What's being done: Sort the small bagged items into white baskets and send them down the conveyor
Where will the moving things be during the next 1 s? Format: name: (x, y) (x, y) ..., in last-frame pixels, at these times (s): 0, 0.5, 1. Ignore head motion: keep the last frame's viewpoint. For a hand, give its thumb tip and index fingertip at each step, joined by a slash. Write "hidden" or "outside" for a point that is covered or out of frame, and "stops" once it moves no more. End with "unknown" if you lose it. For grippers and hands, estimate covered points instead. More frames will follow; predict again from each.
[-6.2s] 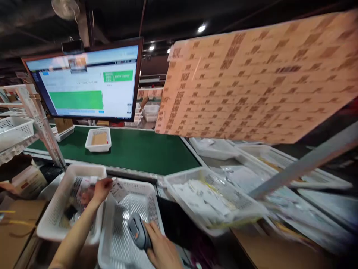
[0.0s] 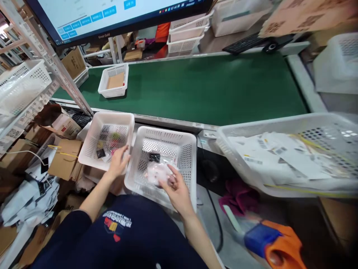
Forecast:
left hand: (131, 159)/(130, 148) (116, 156)/(118, 148) unknown
right hand: (158, 178)/(166, 165) (181, 192)/(196, 185) (190, 198)/(206, 193)

